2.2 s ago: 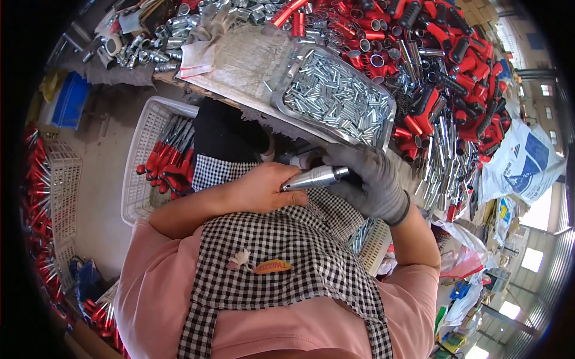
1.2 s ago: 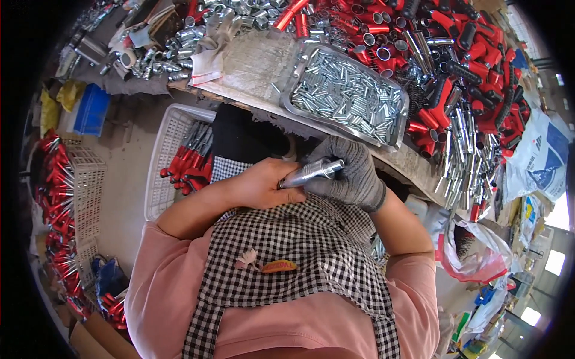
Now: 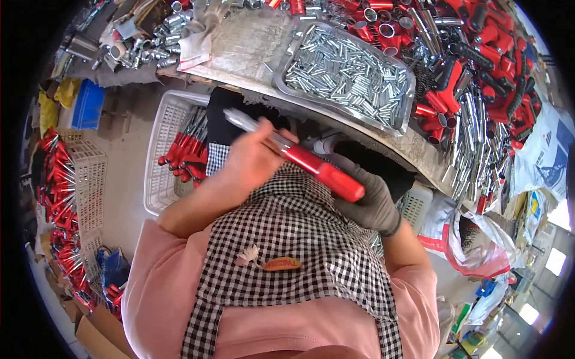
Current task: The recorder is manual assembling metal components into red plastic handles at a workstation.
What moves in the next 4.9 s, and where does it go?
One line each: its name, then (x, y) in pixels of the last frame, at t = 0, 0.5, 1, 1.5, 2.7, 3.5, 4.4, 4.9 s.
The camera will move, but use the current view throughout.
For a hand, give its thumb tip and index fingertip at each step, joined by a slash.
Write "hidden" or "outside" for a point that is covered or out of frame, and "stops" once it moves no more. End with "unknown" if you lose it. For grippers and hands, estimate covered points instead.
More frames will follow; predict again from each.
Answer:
red-handled tool with steel barrel: (296, 156) (341, 178) hidden hidden (206, 144) (196, 147) hidden hidden
left hand: (267, 117)/(277, 126) (343, 159)/(346, 160) (340, 159)/(342, 160) (328, 164)/(326, 161) (168, 123)/(186, 123) (191, 156)/(191, 147) (198, 119)/(194, 119) (194, 69)/(187, 49)
right hand: (334, 202)/(333, 158) (341, 170)/(335, 165) (333, 127)/(325, 123) (315, 126)/(312, 116) (230, 140)/(213, 151) (284, 160)/(278, 157) (310, 162)/(310, 143) (343, 160)/(340, 146)

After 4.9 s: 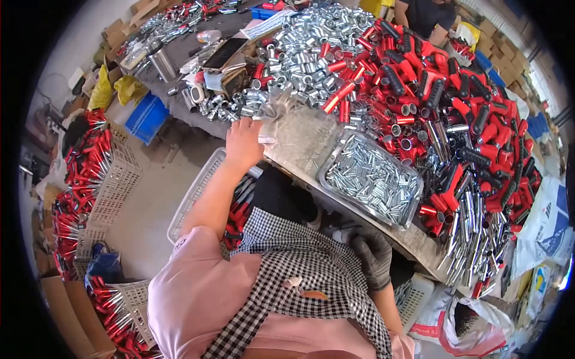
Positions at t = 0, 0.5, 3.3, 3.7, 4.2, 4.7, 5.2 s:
left hand: (259, 141)/(258, 123) (316, 153)/(331, 145) (396, 118)/(408, 107) (331, 88)/(405, 90) (371, 184)/(384, 177) (348, 218)/(363, 202) (341, 235)/(361, 182)
right hand: (357, 243)/(357, 233) (341, 191)/(352, 172) (352, 174)/(366, 165) (335, 165)/(347, 155) (335, 220)/(344, 203) (354, 222)/(354, 212) (365, 231)/(370, 219)

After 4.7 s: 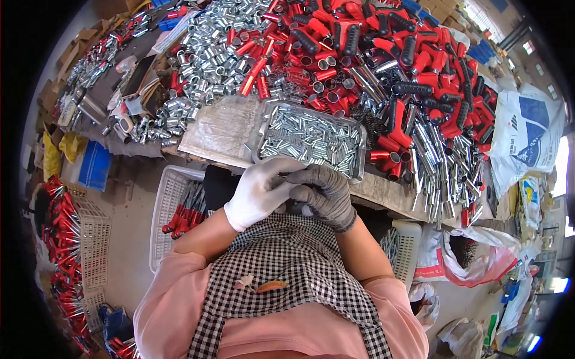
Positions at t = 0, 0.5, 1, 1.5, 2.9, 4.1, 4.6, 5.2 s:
stepped steel cylinder: hidden hidden hidden hidden (326, 176) (329, 167) (340, 170) (367, 160)
left hand: (290, 188)/(300, 168) (283, 207)/(285, 148) (279, 220)/(303, 164) (245, 204)/(303, 177) (327, 178)/(327, 150) (329, 175)/(328, 156) (326, 191)/(340, 147) (345, 162)/(350, 147)
right hand: (295, 191)/(292, 181) (307, 195)/(310, 181) (318, 191)/(317, 187) (349, 192)/(363, 179) (323, 211)/(332, 181) (334, 181)/(325, 170) (339, 180)/(334, 168) (363, 172)/(366, 161)

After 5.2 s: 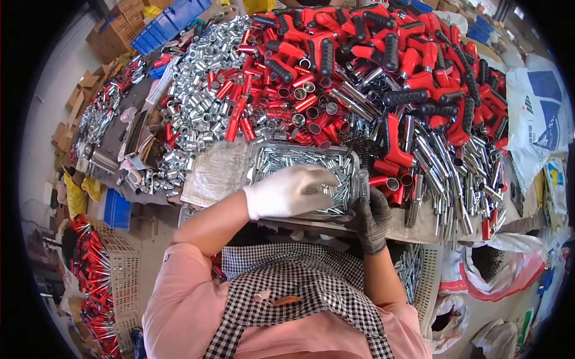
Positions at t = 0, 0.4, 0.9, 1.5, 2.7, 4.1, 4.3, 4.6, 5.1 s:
stepped steel cylinder: (363, 188) (360, 187) (366, 188) (369, 187) (368, 185) (312, 242) (317, 211) (365, 213) (348, 244)
red sleeve with white lettering: hidden hidden hidden hidden hidden (285, 237) (289, 195) (278, 147) (282, 174)
left hand: (327, 203)/(335, 183) (344, 154)/(345, 140) (311, 86)/(311, 79) (265, 77)/(272, 75) (287, 90)/(288, 88) (289, 236)/(296, 227) (302, 209)/(307, 191) (291, 162)/(274, 136) (283, 203)/(281, 177)
right hand: (359, 203)/(362, 189) (356, 203)/(360, 189) (360, 202)/(362, 191) (362, 202)/(363, 192) (360, 201)/(363, 191) (306, 254)/(318, 212) (305, 232)/(318, 195) (357, 228)/(357, 208) (347, 265)/(345, 239)

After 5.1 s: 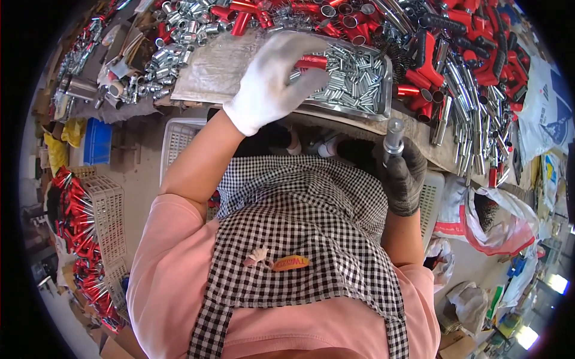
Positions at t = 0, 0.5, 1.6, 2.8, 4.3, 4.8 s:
stepped steel cylinder: (394, 141) (315, 185) (276, 80) (242, 79) (259, 74) (305, 109)
red metal sleeve: (287, 154) (287, 154) hidden hidden hidden (407, 82)
left hand: (321, 81)/(325, 49) (310, 190)/(310, 182) (261, 87)/(254, 73) (238, 86)/(237, 78) (247, 85)/(245, 78) (279, 116)/(277, 100)
right hand: (397, 164)/(386, 137) (323, 199)/(318, 186) (359, 161)/(368, 151) unknown

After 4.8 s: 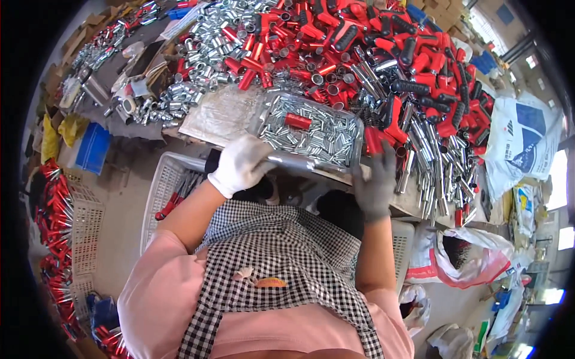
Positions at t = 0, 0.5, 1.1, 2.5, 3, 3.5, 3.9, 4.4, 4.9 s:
stepped steel cylinder: (289, 162) (306, 177) (322, 171) (384, 221) (340, 190) (295, 200) (334, 192) (336, 189) (329, 190)
red metal sleeve: (373, 141) (345, 130) stops
chrome tube: (405, 171) (405, 171) (405, 171) hidden (311, 150) (280, 187) (323, 174) (325, 172) (315, 174)
left hand: (268, 165)/(268, 152) (288, 181)/(291, 165) (272, 137)/(279, 122) (408, 192)/(406, 187) (306, 140)/(304, 137) (286, 178)/(287, 187) (302, 149)/(299, 140) (293, 134)/(311, 129) (283, 136)/(292, 137)
right hand: (359, 165)/(373, 149) (316, 186)/(320, 156) (336, 190)/(336, 170) (379, 237)/(388, 226) (342, 203)/(346, 190) (287, 219)/(288, 188) (334, 201)/(324, 195) (336, 196)/(324, 186) (328, 195)/(316, 188)

